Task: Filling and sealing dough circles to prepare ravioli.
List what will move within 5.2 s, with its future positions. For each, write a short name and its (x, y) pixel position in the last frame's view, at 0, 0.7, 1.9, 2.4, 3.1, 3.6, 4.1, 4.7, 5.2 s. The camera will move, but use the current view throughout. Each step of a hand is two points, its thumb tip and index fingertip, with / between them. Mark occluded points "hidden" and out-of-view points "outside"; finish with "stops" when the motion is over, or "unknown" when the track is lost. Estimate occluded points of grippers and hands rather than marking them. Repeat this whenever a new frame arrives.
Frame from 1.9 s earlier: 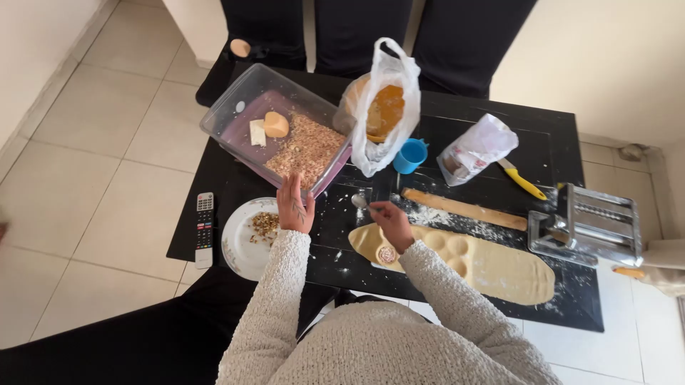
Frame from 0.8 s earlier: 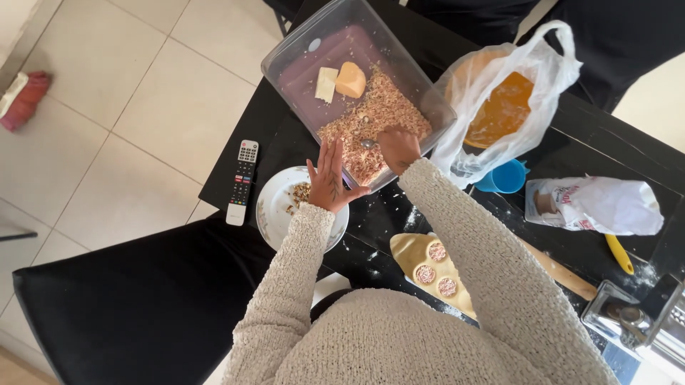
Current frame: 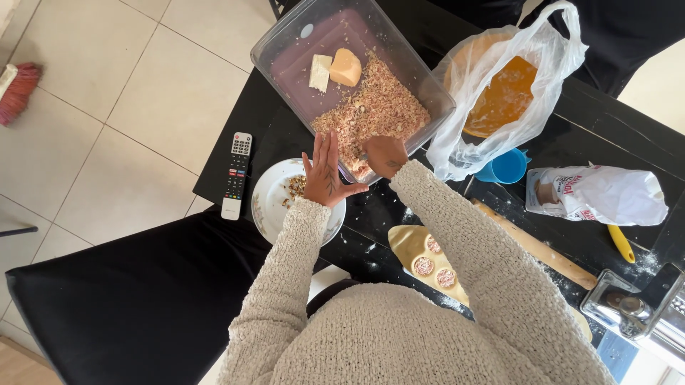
metal spoon: (364, 156) (381, 147) (388, 136) (391, 129) (402, 122) (414, 126) (442, 147) (509, 214) (513, 243)
spoonful of minced filling: hidden hidden hidden hidden hidden (397, 113) (427, 134) (498, 196) (505, 224)
left hand: (370, 192)/(333, 132) (364, 165)/(334, 127) (375, 121)/(377, 89) (369, 119)/(341, 82) (383, 135)/(358, 106) (380, 149)/(371, 118) (400, 163)/(391, 132) (443, 203)/(446, 177) (457, 224)/(465, 201)
right hand: (372, 156)/(365, 152) (386, 145)/(380, 147) (395, 136)/(391, 133) (405, 133)/(402, 131) (416, 133)/(411, 122) (428, 133)/(425, 129) (466, 157)/(459, 154) (527, 231)/(521, 225) (530, 260)/(524, 254)

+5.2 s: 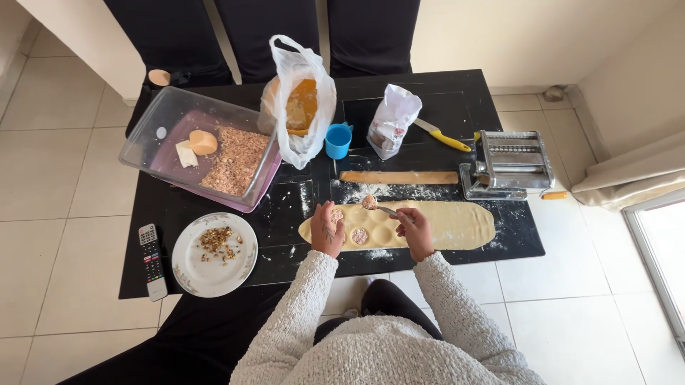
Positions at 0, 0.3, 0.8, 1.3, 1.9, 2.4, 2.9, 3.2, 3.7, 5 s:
metal spoon: (384, 210) (391, 216) (398, 216) (395, 220) (378, 225) (372, 229) (372, 231) (375, 228) (374, 228) (363, 231)
spoonful of minced filling: (369, 201) (376, 209) (384, 211) (379, 216) (364, 220) (359, 223) (359, 225) (362, 223) (361, 223) hidden
left hand: (341, 222)/(332, 203) (351, 219)/(343, 201) (358, 220)/(350, 204) (350, 219)/(343, 203) (343, 216)/(339, 200) (344, 215)/(338, 202) (344, 216)/(335, 200) (340, 218)/(329, 202) (343, 224)/(331, 209) (357, 226)/(340, 201)
right hand: (401, 213)/(397, 212) (408, 219)/(404, 219) (415, 218)/(411, 218) (409, 221)/(405, 221) (392, 227)/(388, 227) (387, 232)/(384, 231) (386, 233)/(382, 234) (389, 229)/(386, 230) (389, 229)/(386, 230) (371, 230)/(370, 230)

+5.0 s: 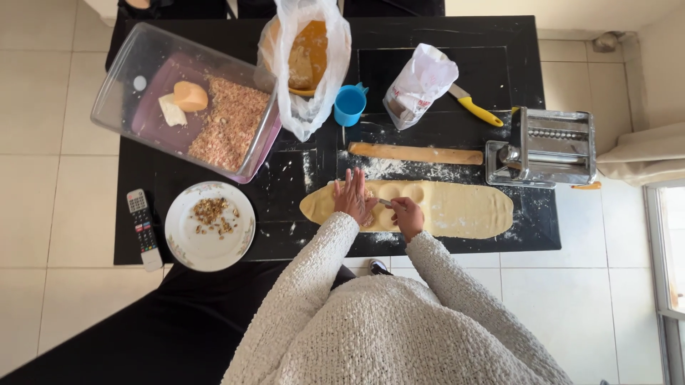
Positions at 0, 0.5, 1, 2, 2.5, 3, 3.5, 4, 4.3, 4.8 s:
metal spoon: (384, 202) (383, 204) (382, 203) (380, 198) (379, 198) (380, 198) (385, 200) (400, 199) (414, 205) (417, 217)
left hand: (378, 199)/(360, 170) (377, 196)/(364, 169) (374, 195)/(364, 169) (376, 194)/(365, 169) (373, 194)/(367, 168) (374, 192)/(369, 169) (373, 193)/(369, 169) (385, 193)/(366, 165) (378, 185)/(375, 180) (389, 189)/(385, 188)
right hand: (393, 202)/(391, 201) (394, 204)/(391, 203) (394, 204)/(391, 203) (389, 197)/(381, 196) (391, 197)/(383, 193) (389, 196)/(384, 193) (398, 194)/(393, 193) (412, 199)/(407, 196) (425, 207)/(420, 202) (431, 222)/(427, 214)

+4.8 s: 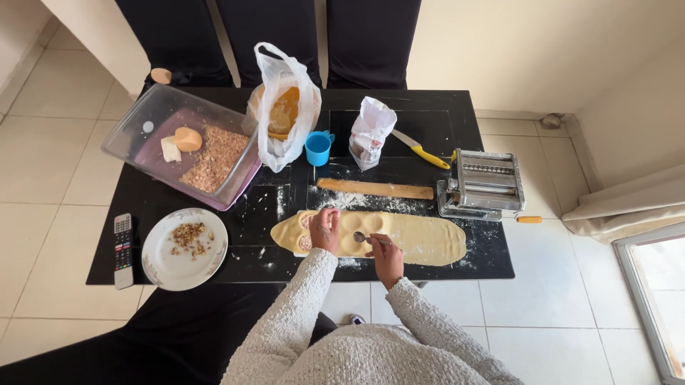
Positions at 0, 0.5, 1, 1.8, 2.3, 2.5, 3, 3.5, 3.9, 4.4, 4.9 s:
metal spoon: (363, 237) (329, 228) hidden hidden hidden hidden hidden hidden hidden hidden hidden
left hand: (338, 212)/(336, 213) (324, 209)/(326, 204) (235, 199)/(234, 184) (204, 205)/(203, 194) (206, 210)/(206, 197) (211, 212)/(208, 198) (220, 211)/(208, 191) (244, 203)/(241, 195) (288, 229)/(288, 224) (312, 243)/(310, 235) (298, 230)/(301, 226)
right hand: (374, 241)/(372, 236) (333, 224)/(337, 222) (238, 200)/(233, 192) (217, 211)/(215, 205) (211, 217)/(211, 213) (210, 221)/(210, 210) (220, 219)/(216, 204) (264, 226)/(264, 209) (301, 249)/(300, 232) (316, 253)/(315, 241) (302, 233)/(301, 229)

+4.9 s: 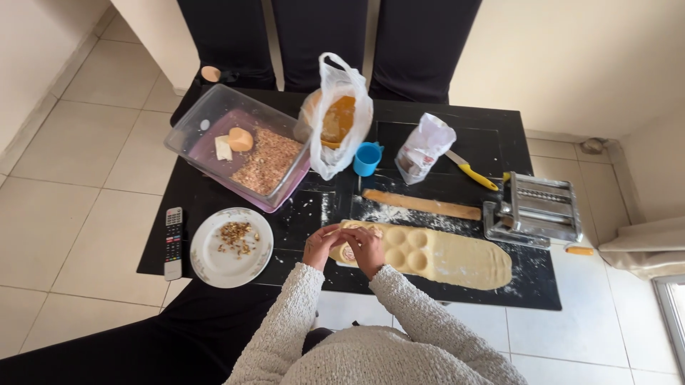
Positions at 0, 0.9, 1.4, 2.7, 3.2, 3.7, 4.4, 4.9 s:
left hand: (337, 231)/(340, 227) (240, 230)/(245, 226) (231, 234)/(232, 230) (245, 253)/(241, 243) (250, 249)/(245, 246) (249, 255)/(246, 248) (248, 267)/(246, 256) (258, 247)/(257, 242)
right hand: (345, 235)/(344, 231) (279, 175)/(272, 165) (279, 182)/(279, 164) (257, 243)/(250, 238) (259, 243)/(250, 234) (263, 252)/(257, 249) (248, 261)/(249, 255) (265, 244)/(265, 247)

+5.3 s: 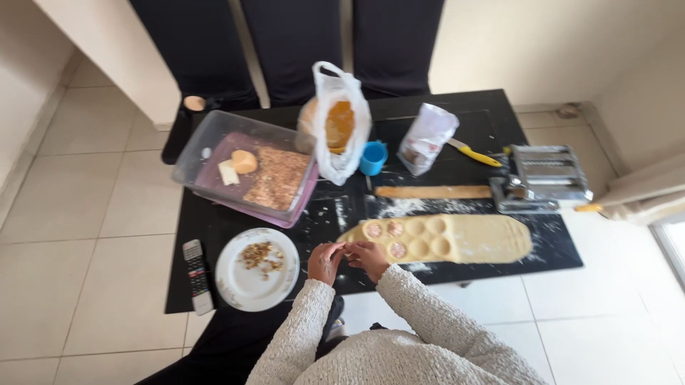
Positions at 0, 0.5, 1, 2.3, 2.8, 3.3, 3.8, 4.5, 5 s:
left hand: (343, 249)/(342, 242) (422, 263)/(419, 261) (425, 255)/(417, 253) (392, 248)/(393, 227) (392, 244)/(394, 236) (395, 244)/(393, 235) (397, 245)/(394, 243) (395, 253)/(400, 249) (395, 252)/(394, 252)
right hand: (350, 244)/(346, 248) (422, 261)/(416, 256) (429, 256)/(422, 253) (411, 236)/(410, 234) (404, 242)/(403, 239) (409, 251)/(402, 237) (405, 260)/(400, 243) (408, 253)/(407, 241) (409, 255)/(406, 242)

